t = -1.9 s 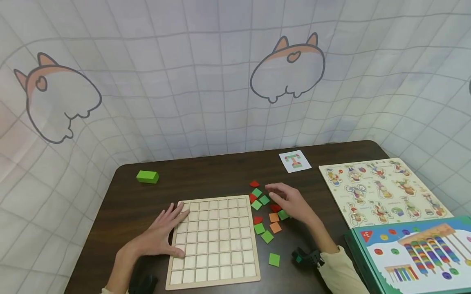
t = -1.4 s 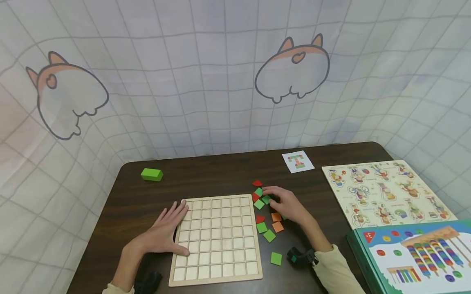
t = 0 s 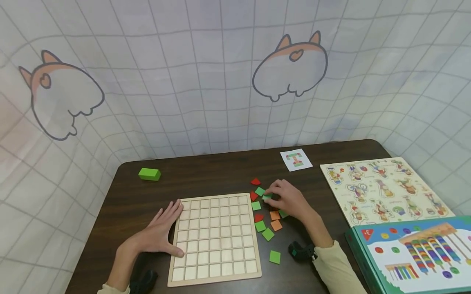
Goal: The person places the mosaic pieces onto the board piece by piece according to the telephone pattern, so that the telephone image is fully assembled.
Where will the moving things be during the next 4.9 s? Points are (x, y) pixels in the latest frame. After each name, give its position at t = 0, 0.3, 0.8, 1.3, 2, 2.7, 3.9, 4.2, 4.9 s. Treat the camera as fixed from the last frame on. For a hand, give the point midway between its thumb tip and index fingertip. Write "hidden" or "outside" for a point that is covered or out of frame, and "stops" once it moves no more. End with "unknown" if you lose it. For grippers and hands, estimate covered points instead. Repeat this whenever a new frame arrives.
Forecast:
green square tile: (266, 198) (231, 206) (214, 212) stops
green square tile: (260, 191) (260, 191) (260, 191) (260, 191) (259, 192) (269, 190) (222, 210) stops
right hand: (261, 198) (231, 205) (211, 210) (224, 200) (256, 193) (265, 190) (222, 209) (227, 205) (280, 199)

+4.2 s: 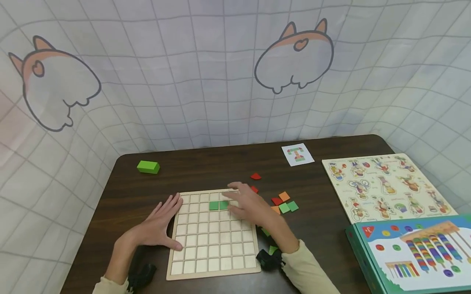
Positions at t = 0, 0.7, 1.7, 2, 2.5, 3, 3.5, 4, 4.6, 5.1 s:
green square tile: (292, 206) hidden (294, 207) (256, 203) (218, 205) (205, 207) stops
right hand: (226, 200) (281, 195) (289, 208) (256, 203) (217, 206) (204, 207) (203, 207) (233, 182) (250, 175) (250, 178)

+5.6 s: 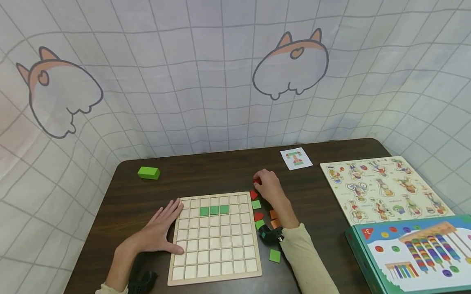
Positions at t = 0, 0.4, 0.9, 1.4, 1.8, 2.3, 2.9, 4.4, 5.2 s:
red quarter-circle tile: (257, 180) (258, 181) (234, 194) (234, 207) stops
red quarter-circle tile: (253, 195) (253, 195) (253, 195) (253, 195) (253, 195) (253, 195) (253, 195) (232, 192) (193, 214)
right hand: (253, 182) (253, 182) (231, 195) (231, 209) (231, 210) (235, 205) (250, 193) (233, 194) (195, 212)

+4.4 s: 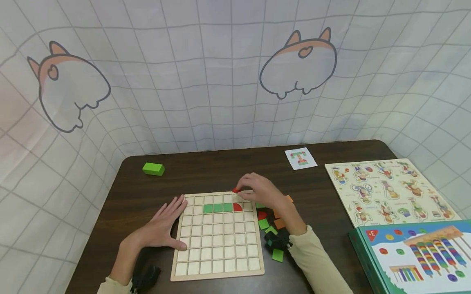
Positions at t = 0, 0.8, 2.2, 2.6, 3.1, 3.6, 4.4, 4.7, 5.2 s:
red quarter-circle tile: (236, 190) (197, 211) stops
orange square tile: (278, 214) (278, 214) (278, 214) (278, 214) (278, 214) (277, 213) (235, 213) (219, 218) (217, 219)
right hand: (237, 193) (199, 210) (268, 197) (274, 194) (272, 207) (277, 213) (235, 212) (218, 218) (216, 218)

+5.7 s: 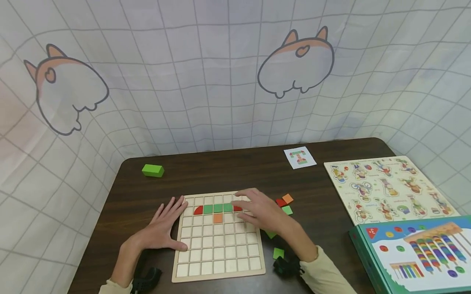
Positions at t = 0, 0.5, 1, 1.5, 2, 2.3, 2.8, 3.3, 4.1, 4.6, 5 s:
orange square tile: (288, 198) (288, 198) (288, 198) (287, 200) (286, 196) (262, 196) (219, 229) stops
right hand: (234, 208) (274, 192) (281, 196) (286, 198) (284, 196) (261, 198) (218, 229) (218, 230) (267, 216) (278, 220) (277, 223)

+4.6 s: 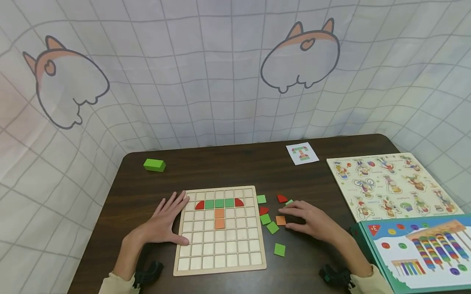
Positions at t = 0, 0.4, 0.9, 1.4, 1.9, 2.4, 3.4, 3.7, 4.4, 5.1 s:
orange square tile: (280, 220) (281, 220) (281, 218) (230, 231) (218, 236) stops
light green square tile: (289, 203) (289, 203) (289, 203) (289, 203) (289, 203) (289, 203) (289, 203) (290, 205) (289, 208) (239, 213)
right hand: (280, 216) (279, 219) (280, 218) (229, 230) (218, 235) (221, 236) (287, 198) (289, 204) (285, 207) (239, 213)

